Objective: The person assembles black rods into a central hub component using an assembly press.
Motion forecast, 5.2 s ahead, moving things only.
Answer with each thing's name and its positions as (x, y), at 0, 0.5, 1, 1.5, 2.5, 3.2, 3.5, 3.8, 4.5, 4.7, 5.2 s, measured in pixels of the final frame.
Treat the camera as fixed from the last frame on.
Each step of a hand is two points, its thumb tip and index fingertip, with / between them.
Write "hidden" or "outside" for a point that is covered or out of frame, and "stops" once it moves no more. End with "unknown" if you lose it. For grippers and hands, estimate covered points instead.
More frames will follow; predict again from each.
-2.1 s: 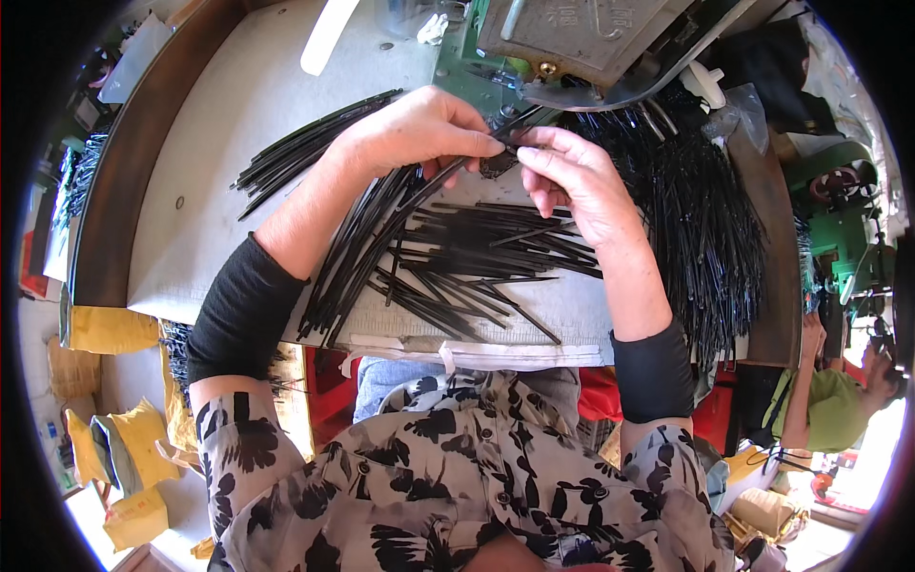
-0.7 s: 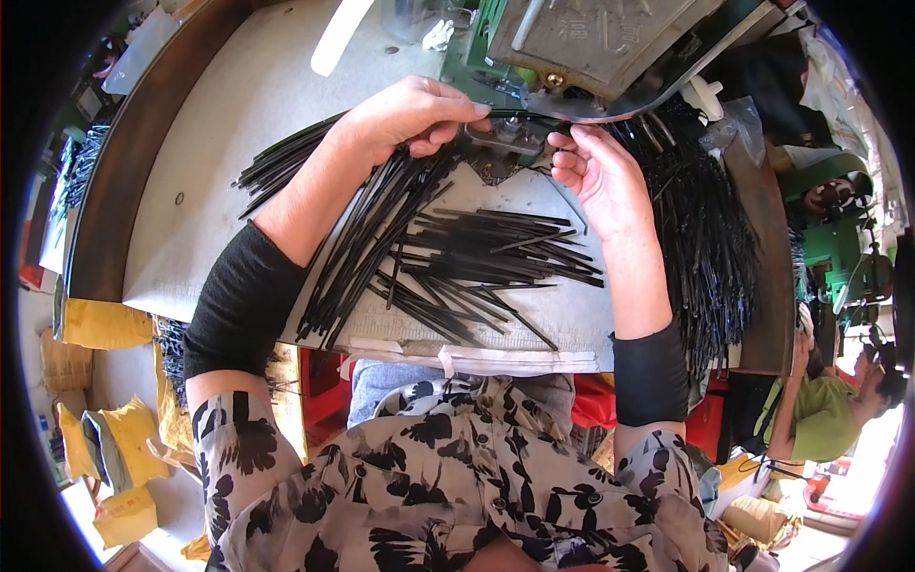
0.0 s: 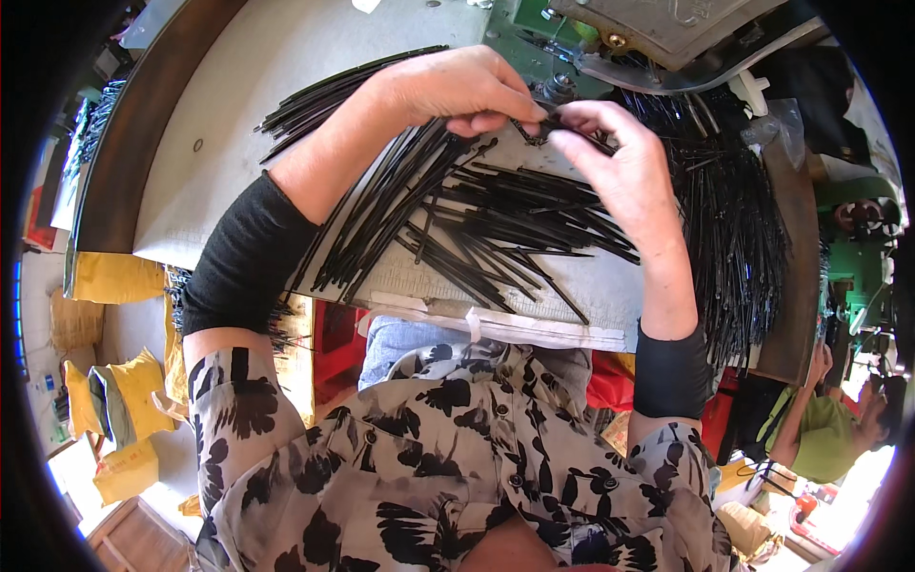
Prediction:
black folding rib assembly: (565, 126) (550, 161) (558, 207) (558, 197) (565, 192) (558, 190) (552, 185) (551, 187) (584, 193) (580, 206) (619, 185)
thin black rod: hidden hidden hidden (462, 172) hidden (491, 177) (489, 179) (482, 176) (512, 195) (549, 214) hidden
left hand: (546, 113)/(530, 131) (494, 145)/(476, 127) (518, 96)/(520, 98) (546, 87)/(547, 87) (562, 75)/(542, 98) (565, 81)/(553, 103) (564, 74)/(548, 103) (559, 80)/(541, 106) (564, 82)/(550, 105) (550, 86)/(536, 106) (555, 92)/(546, 109)
right hand: (562, 139)/(568, 115) (564, 175)/(557, 155) (553, 174)/(542, 148) (558, 153)/(542, 132) (573, 126)/(562, 134) (567, 112)/(557, 115) (565, 109)/(553, 112) (565, 107)/(552, 113) (582, 110)/(566, 119) (568, 122)/(545, 125) (616, 187)/(595, 168)

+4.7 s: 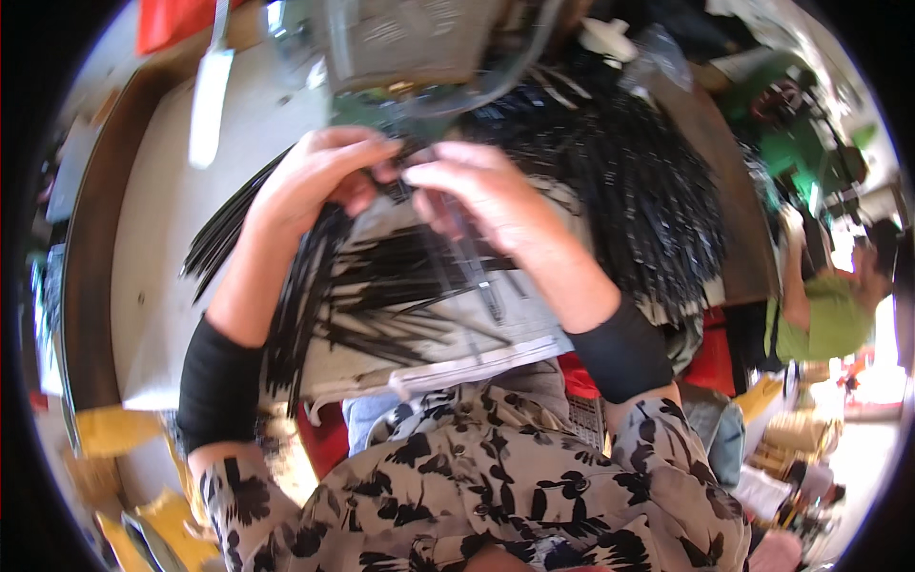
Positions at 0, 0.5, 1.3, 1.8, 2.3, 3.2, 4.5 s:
black folding rib assembly: (460, 240) (488, 205) hidden hidden hidden hidden hidden
left hand: (391, 143)/(391, 165) (398, 146)/(402, 163) (394, 156)/(398, 172) (392, 155)/(400, 170) (393, 157)/(399, 173) (387, 157)/(396, 170) (428, 177)/(430, 184)
right hand: (415, 171)/(401, 181) (482, 210)/(462, 199) (655, 154)/(656, 137) (599, 121)/(580, 113) (643, 151)/(630, 139) (624, 178)/(633, 158) (562, 182)/(558, 181)

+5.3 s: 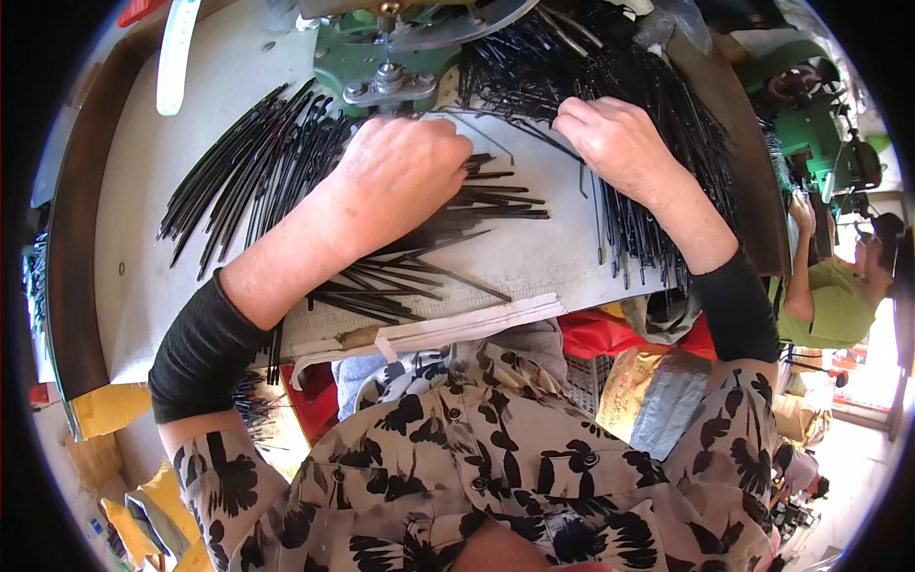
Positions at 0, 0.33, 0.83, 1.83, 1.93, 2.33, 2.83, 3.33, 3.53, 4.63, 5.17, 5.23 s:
short black rod: hidden hidden (420, 152) (429, 146) (430, 145) (427, 143) (420, 144) (409, 142) (407, 142) (405, 144) (395, 137) (387, 142)
thin hooked wire: hidden hidden hidden hidden hidden hidden hidden hidden hidden hidden (571, 96) (557, 116)
left hand: (457, 166)/(445, 159) (452, 163)/(440, 156) (445, 153)/(438, 150) (421, 153)/(420, 143) (418, 155)/(415, 143) (415, 150)/(414, 141) (409, 150)/(411, 139) (402, 149)/(400, 142) (401, 149)/(403, 141) (397, 153)/(399, 144) (394, 142)/(396, 141) (393, 135)/(398, 136)
right hand: (576, 134)/(576, 131) (580, 126)/(583, 118) (636, 83)/(634, 80) (609, 79)/(613, 72) (612, 74)/(614, 69) (628, 68)/(624, 65) (626, 63)/(620, 61) (600, 93)/(593, 84) (610, 121)/(606, 114) (593, 89)/(596, 85) (565, 96)/(550, 87) (551, 120)/(535, 106)

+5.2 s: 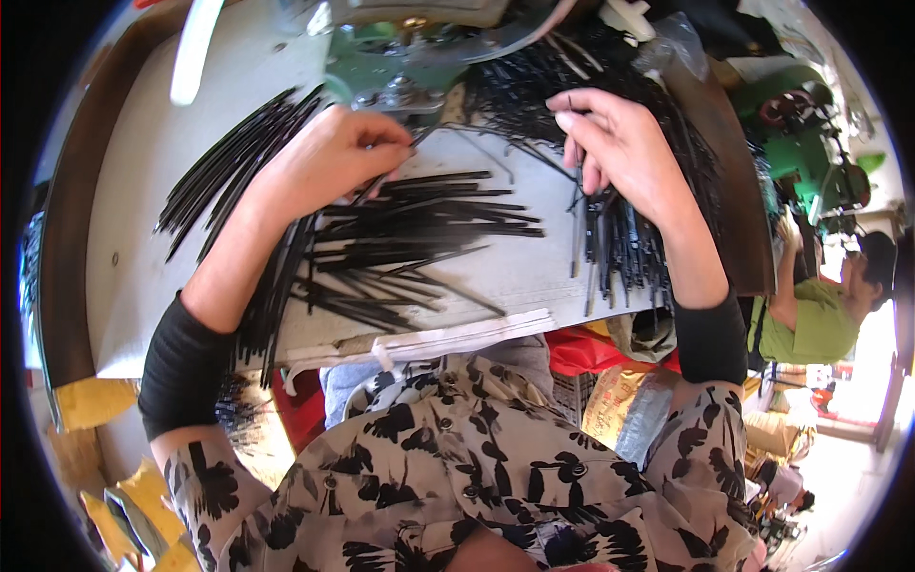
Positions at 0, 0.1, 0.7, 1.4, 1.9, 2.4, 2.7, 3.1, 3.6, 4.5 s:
short black rod: (403, 150) (395, 155) (373, 135) (374, 141) (370, 117) (370, 108) (389, 110) (433, 134) (461, 146) (464, 198)
thin hooked wire: (573, 122) (559, 140) (436, 134) (427, 120) (422, 90) (426, 90) (457, 74) (471, 76) (472, 75) (415, 128)
long black rib rod: hidden hidden hidden hidden hidden hidden hidden hidden (275, 151) (330, 181)
left hand: (403, 155)/(403, 154) (402, 149)/(405, 149) (386, 118)/(394, 123) (385, 119)/(399, 118) (385, 93)/(395, 102) (383, 88)/(395, 100) (395, 89)/(410, 103) (409, 118)/(411, 126) (316, 89)/(311, 85) (386, 93)/(400, 84)
right hand: (568, 121)/(554, 112) (554, 144)/(539, 129) (438, 146)/(431, 145) (430, 125)/(425, 134) (426, 99)/(417, 107) (431, 101)/(423, 102) (501, 73)/(488, 70) (500, 70)/(481, 70) (496, 68)/(475, 68) (414, 136)/(397, 140)

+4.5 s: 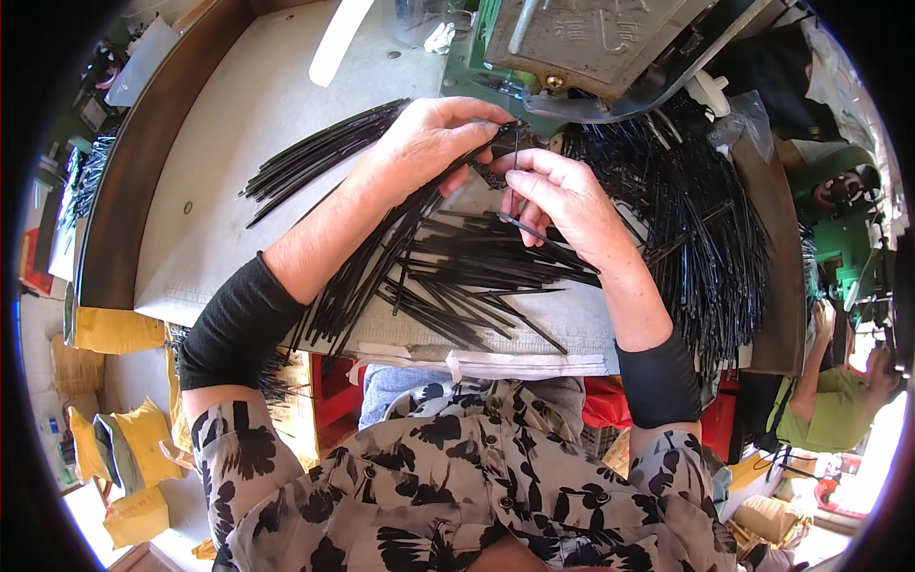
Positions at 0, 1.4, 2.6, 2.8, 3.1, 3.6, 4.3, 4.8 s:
short black rod: (546, 240) (558, 232) hidden hidden (582, 208) (580, 207) (577, 207) hidden
long black rib rod: (429, 197) (437, 177) (474, 164) (477, 164) (512, 121) (514, 111) (518, 118) (530, 152)
left hand: (496, 131)/(506, 124) (508, 123)/(499, 144) (514, 159)/(491, 171) (515, 159)/(502, 170) (491, 116)/(478, 138) (494, 106)/(487, 127) (496, 111)/(487, 130) (494, 133)/(481, 146)
right hand: (514, 176)/(496, 175) (526, 161)/(504, 164) (557, 143)/(538, 146) (557, 140)/(538, 143) (592, 127)/(572, 126) (591, 123)/(574, 120) (591, 125)/(573, 121) (578, 127)/(576, 111)

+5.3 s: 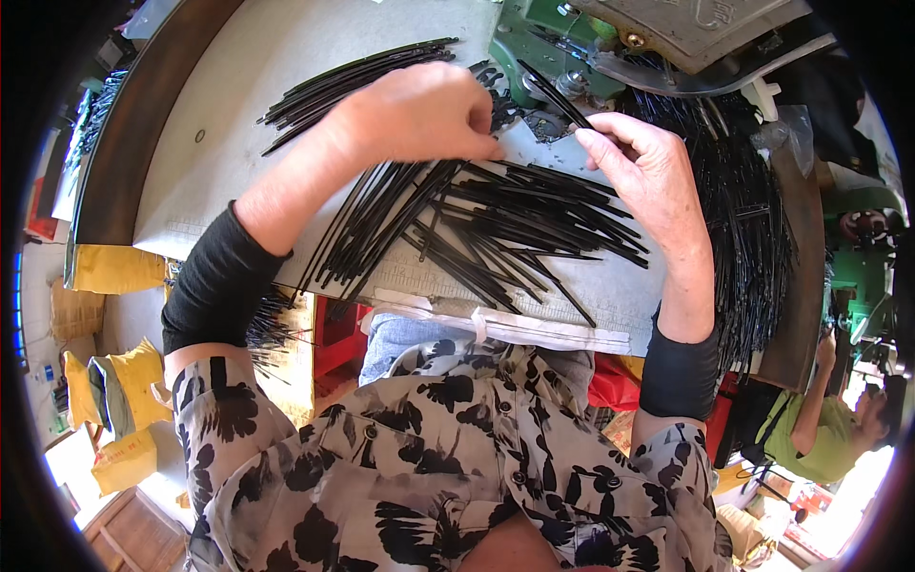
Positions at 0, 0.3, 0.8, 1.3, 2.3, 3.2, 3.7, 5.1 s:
long black rib rod: (579, 122) (582, 181) (568, 191) (565, 184) (565, 187) (563, 184) (572, 186) (717, 201)
thin black rod: hidden (431, 198) (458, 174) (491, 183) (496, 172) (502, 175) (497, 169) hidden
left hand: (497, 147)/(474, 127) (499, 125)/(478, 124) (549, 80)/(537, 88) (568, 76)/(568, 71) (581, 75)/(563, 99) (576, 82)/(560, 106) (576, 80)/(545, 107) (560, 105)/(544, 125)
right hand: (585, 143)/(587, 130) (579, 158)/(565, 132) (565, 161)/(551, 135) (570, 145)/(559, 127) (579, 123)/(566, 121) (579, 106)/(568, 117) (583, 103)/(573, 118) (713, 219)/(720, 208)

